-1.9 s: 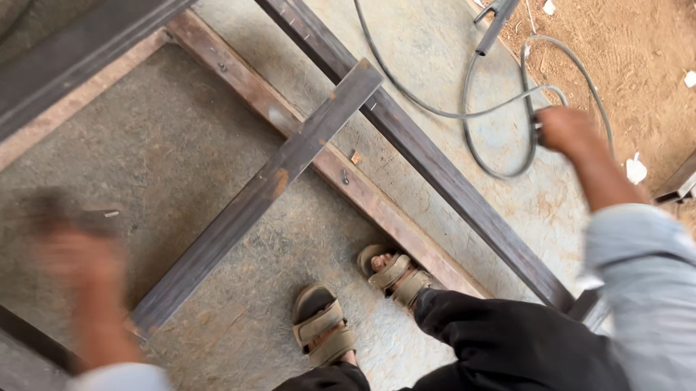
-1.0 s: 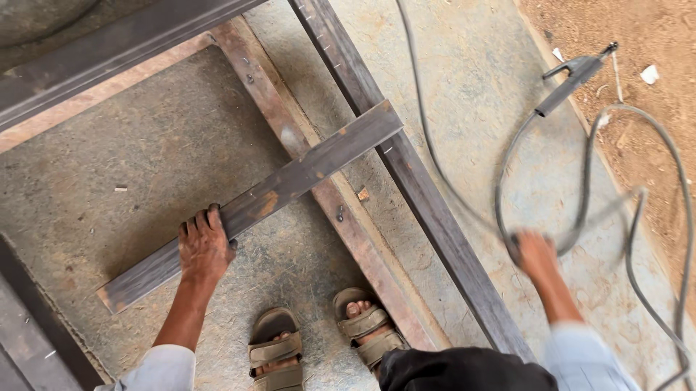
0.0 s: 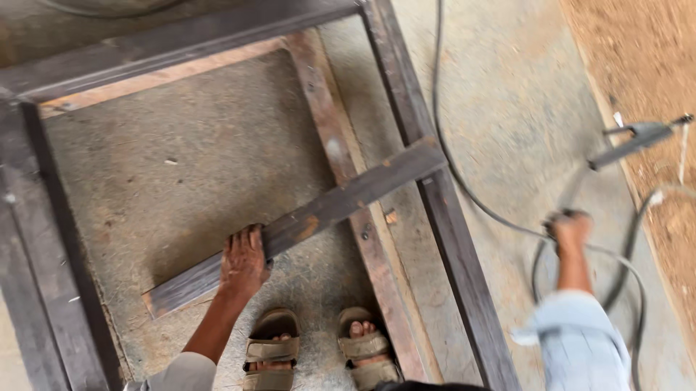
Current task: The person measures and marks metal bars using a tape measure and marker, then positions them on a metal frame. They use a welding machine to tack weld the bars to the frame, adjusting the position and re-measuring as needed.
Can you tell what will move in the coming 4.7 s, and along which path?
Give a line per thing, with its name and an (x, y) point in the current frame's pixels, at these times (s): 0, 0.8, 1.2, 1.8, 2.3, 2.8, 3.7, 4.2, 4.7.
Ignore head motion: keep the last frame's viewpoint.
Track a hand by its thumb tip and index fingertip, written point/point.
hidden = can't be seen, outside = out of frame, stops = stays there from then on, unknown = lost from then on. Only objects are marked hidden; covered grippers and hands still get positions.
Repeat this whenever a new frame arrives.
short rectangular steel bar: (299, 226) (303, 223) (273, 253) (284, 248) (317, 226) (327, 227) (308, 243) (269, 261) (273, 253)
welding electrode holder with cable: (633, 143) (504, 249) stops
left hand: (270, 264)/(255, 224) (274, 263)/(264, 220) (245, 289)/(235, 247) (254, 281)/(253, 237) (273, 266)/(271, 225) (280, 263)/(284, 222) (264, 275)/(270, 235) (232, 302)/(238, 247) (240, 290)/(241, 241)
right hand: (550, 201)/(551, 201) (502, 273)/(505, 268) (406, 203)/(387, 199) (415, 210)/(405, 204) (429, 192)/(416, 185) (435, 196)/(429, 186) (415, 205)/(409, 192) (404, 216)/(399, 212) (409, 216)/(409, 207)

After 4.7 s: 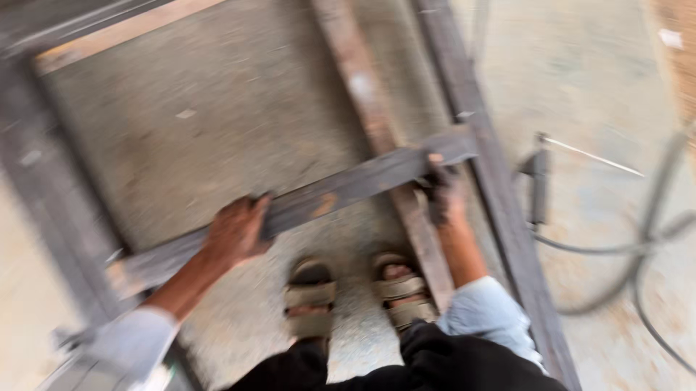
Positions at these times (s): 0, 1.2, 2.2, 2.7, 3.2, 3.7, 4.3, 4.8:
short rectangular steel bar: (299, 206) (333, 185) (300, 212) (299, 208) stops
left hand: (269, 245)/(265, 196) (290, 228)/(287, 176) (269, 256)/(265, 202) (269, 252)/(264, 201) (267, 252)/(261, 201) (264, 259)/(263, 207) (261, 258)/(260, 205) (259, 257)/(257, 204)
right hand: (438, 159)/(435, 150) (450, 145)/(442, 135) (483, 171)/(453, 159) (487, 132)/(454, 135) (436, 134)/(425, 136) (439, 146)/(429, 147) (445, 145)/(435, 145) (469, 141)/(459, 138)

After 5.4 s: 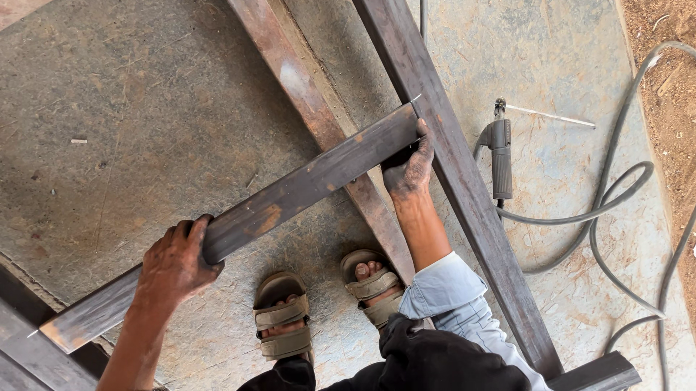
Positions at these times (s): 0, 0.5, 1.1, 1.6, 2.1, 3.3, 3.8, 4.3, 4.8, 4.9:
short rectangular steel bar: (245, 222) (246, 221) (247, 224) (281, 192) (276, 192) (247, 222) stops
left hand: (220, 275)/(204, 219) (220, 279)/(204, 221) (221, 277)/(206, 223) (238, 250)/(222, 196) (238, 249)/(224, 193) (225, 274)/(210, 221) stops

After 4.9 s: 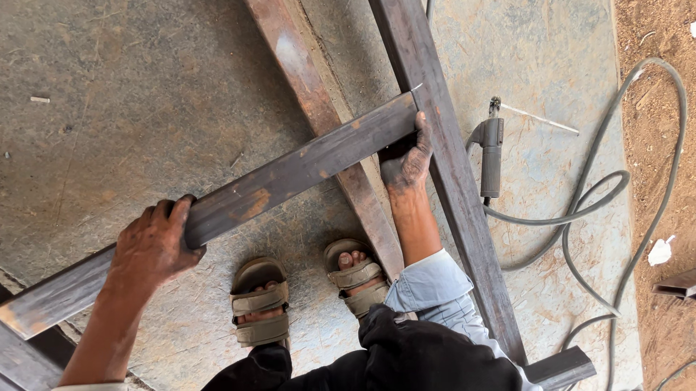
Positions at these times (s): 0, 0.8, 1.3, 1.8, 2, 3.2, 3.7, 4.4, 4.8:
short rectangular steel bar: (228, 207) (229, 206) (228, 207) (265, 174) (266, 171) (230, 202) stops
left hand: (201, 262)/(187, 202) (199, 264)/(184, 202) (202, 264)/(187, 200) (216, 228)/(209, 174) (219, 228)/(212, 176) (202, 260)/(188, 198) stops
right hand: (422, 115)/(410, 109) (419, 116)/(411, 113) (418, 119)/(407, 114) (411, 111)/(399, 107) (414, 112)/(401, 108) (421, 115)/(410, 106) (421, 112)/(411, 109) (418, 120)/(409, 114) (409, 125)/(404, 123)

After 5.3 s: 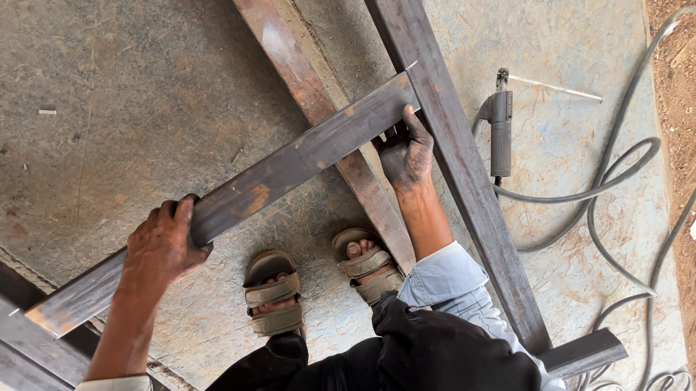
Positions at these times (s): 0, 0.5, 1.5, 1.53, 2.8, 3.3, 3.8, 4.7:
short rectangular steel bar: (234, 202) (234, 202) (252, 181) (251, 183) (221, 175) (242, 201) stops
left hand: (208, 259)/(189, 202) (207, 258)/(189, 200) (223, 233)/(209, 178) (223, 235)/(209, 180) (200, 232)/(175, 177) (220, 254)/(202, 201) (215, 258)/(199, 201) (216, 260)/(200, 202)
right hand: (408, 109)/(402, 105) (420, 103)/(403, 101) (431, 89)/(415, 71) (431, 89)/(415, 72) (417, 80)/(409, 66) (412, 112)/(407, 107) (406, 112)/(400, 109) (413, 110)/(403, 106)

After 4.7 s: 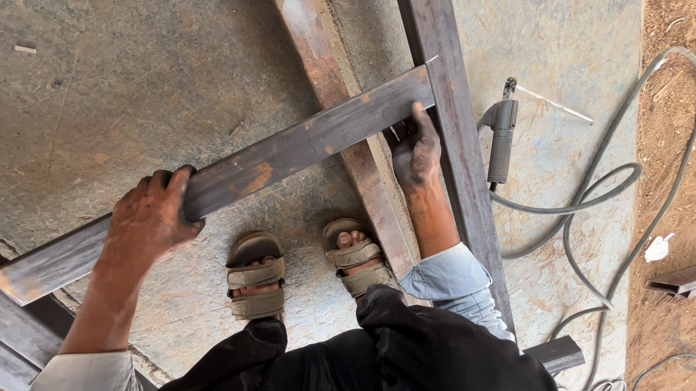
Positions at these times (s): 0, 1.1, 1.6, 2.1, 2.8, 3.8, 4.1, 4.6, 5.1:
short rectangular steel bar: (232, 178) (236, 171) (251, 150) (244, 154) stops
tape measure: hidden hidden (76, 366) (76, 361) (306, 193) (454, 238) (433, 259) (448, 218) (454, 230)
left hand: (198, 237)/(187, 174) (208, 218)/(194, 158) (222, 191)/(204, 134) (125, 334)/(65, 366) (277, 190)/(313, 172) outside (280, 121)/(272, 124) (371, 101)/(363, 110) (232, 205)/(210, 121)
right hand: (420, 106)/(410, 101) (442, 81)/(425, 70) (439, 62)/(426, 47) unknown

